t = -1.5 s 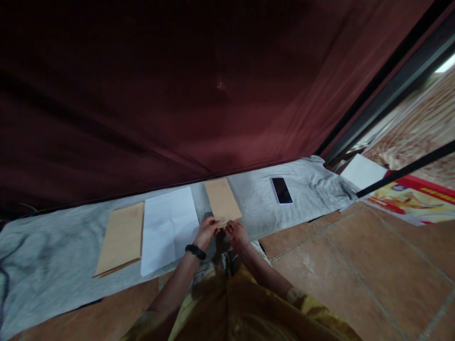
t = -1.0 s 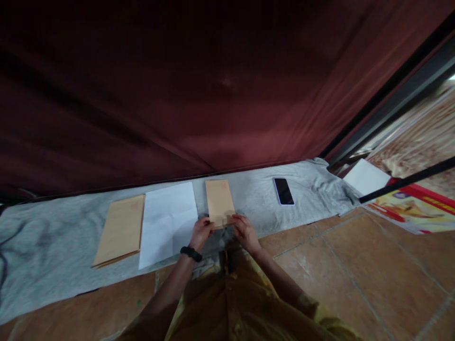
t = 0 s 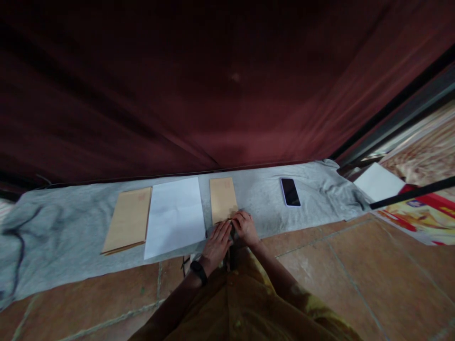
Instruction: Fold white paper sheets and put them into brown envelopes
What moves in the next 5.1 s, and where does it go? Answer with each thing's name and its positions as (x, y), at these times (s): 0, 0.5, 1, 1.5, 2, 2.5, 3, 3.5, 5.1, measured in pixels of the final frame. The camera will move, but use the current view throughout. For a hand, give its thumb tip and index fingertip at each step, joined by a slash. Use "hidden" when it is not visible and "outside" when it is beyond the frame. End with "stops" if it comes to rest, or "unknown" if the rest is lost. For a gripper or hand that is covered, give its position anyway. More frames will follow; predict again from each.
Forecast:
left hand: (229, 240)/(232, 228) (230, 240)/(229, 224) (230, 241)/(229, 225) (225, 239)/(228, 222) (229, 243)/(226, 223) (228, 244)/(224, 223) (223, 243)/(224, 223) (227, 243)/(222, 224) (228, 240)/(220, 223)
right hand: (234, 221)/(232, 221) (233, 221)/(232, 220) (227, 229)/(223, 220) (223, 236)/(222, 221) (233, 235)/(230, 221) (237, 234)/(236, 219) (226, 239)/(224, 224) (236, 234)/(233, 220) (237, 230)/(235, 218)

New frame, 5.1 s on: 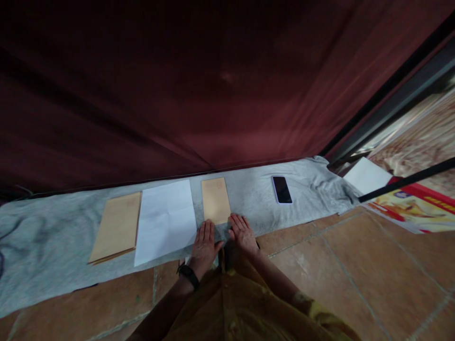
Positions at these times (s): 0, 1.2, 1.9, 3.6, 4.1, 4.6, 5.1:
left hand: (221, 241)/(212, 224) (213, 220)/(208, 212) (218, 219)/(212, 220) (220, 221)/(220, 218) (217, 225)/(222, 211) (229, 233)/(232, 218) (229, 234)/(232, 219)
right hand: (230, 231)/(228, 219) (220, 236)/(218, 223) (224, 231)/(222, 218) (236, 212)/(236, 216) (235, 216)/(236, 217) unknown

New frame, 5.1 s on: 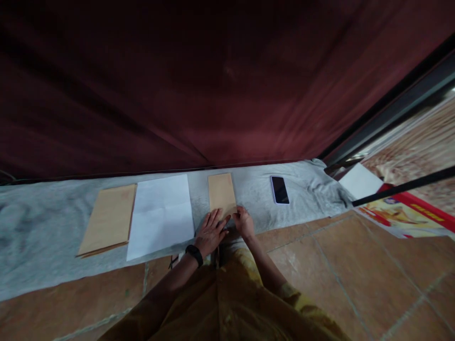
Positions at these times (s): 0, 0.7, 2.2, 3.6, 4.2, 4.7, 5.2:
brown envelope: (222, 195) (223, 195) (220, 196) (222, 196) (223, 196) (231, 191) (240, 187)
left hand: (226, 232)/(230, 217) (225, 231)/(229, 217) (227, 231)/(229, 218) (225, 237)/(223, 219) (223, 236)/(222, 219) (221, 234)/(221, 218) (224, 233)/(219, 216)
right hand: (235, 214)/(234, 211) (233, 214)/(231, 206) (226, 200)/(223, 192) (236, 215)/(235, 204) (235, 214)/(235, 209) unknown

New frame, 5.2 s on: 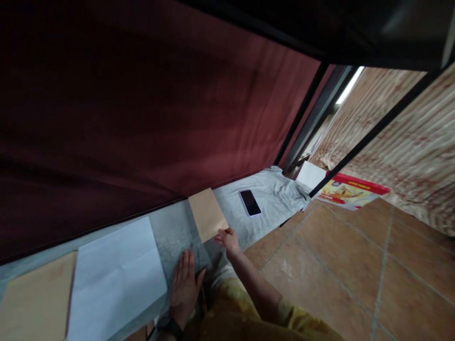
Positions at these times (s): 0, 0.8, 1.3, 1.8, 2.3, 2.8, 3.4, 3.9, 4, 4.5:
brown envelope: (208, 214) (224, 208) (226, 208) (226, 209) (225, 210) (224, 210) (224, 211) (223, 214) stops
left hand: (203, 271)/(192, 254) (203, 272)/(195, 254) (203, 272)/(195, 255) (203, 272)/(195, 254) (203, 271)/(196, 255) (204, 273)/(197, 256) (205, 275)/(198, 256) (157, 292)/(142, 275) (135, 303)/(113, 291) (127, 330)/(99, 319)
right hand: (216, 228)/(221, 233) (232, 222)/(236, 223) (235, 222)/(238, 224) unknown

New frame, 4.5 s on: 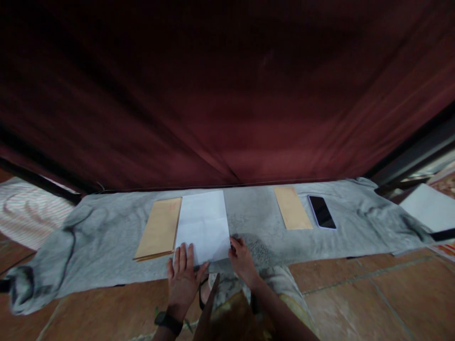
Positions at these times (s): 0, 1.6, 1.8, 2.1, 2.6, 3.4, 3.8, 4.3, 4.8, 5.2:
creased white paper sheet: (202, 225) (202, 225) (203, 227) (206, 230) (230, 241) (251, 199) (253, 217) (255, 225) stops
left hand: (204, 265)/(191, 246) (197, 259)/(196, 248) (193, 261)/(198, 249) (201, 269)/(204, 250) (199, 237)/(210, 233) (228, 215)/(232, 212) (233, 236)/(242, 233) (225, 237)/(240, 231) (264, 237)/(266, 224) (261, 240)/(262, 226)
right hand: (232, 252)/(226, 241) (228, 227)/(221, 231) (220, 217)/(215, 223) (223, 215)/(220, 218) (260, 225)/(256, 221) (287, 202)/(282, 199) (282, 233)/(275, 226) (283, 248)/(274, 235) (286, 251)/(275, 236) (285, 252)/(276, 237)

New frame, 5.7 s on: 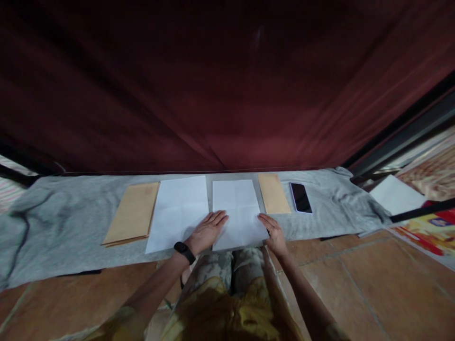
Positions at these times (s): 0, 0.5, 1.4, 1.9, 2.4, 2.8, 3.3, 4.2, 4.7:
creased white paper sheet: (237, 210) (238, 209) (237, 193) stops
left hand: (219, 227)/(229, 219) (212, 230)/(230, 222) (217, 206)/(216, 210) (216, 205)/(217, 204) (239, 205)/(240, 195) (236, 207)/(237, 196) (236, 208)/(235, 197) (236, 207)/(235, 195) (226, 205)/(222, 194)
right hand: (266, 232)/(258, 219) (270, 231)/(260, 218) (261, 200)/(262, 191) (242, 208)/(240, 198) (243, 208)/(241, 199) (240, 200)/(238, 192) (239, 198)/(239, 189) (241, 199)/(243, 189) (240, 199)/(243, 189)

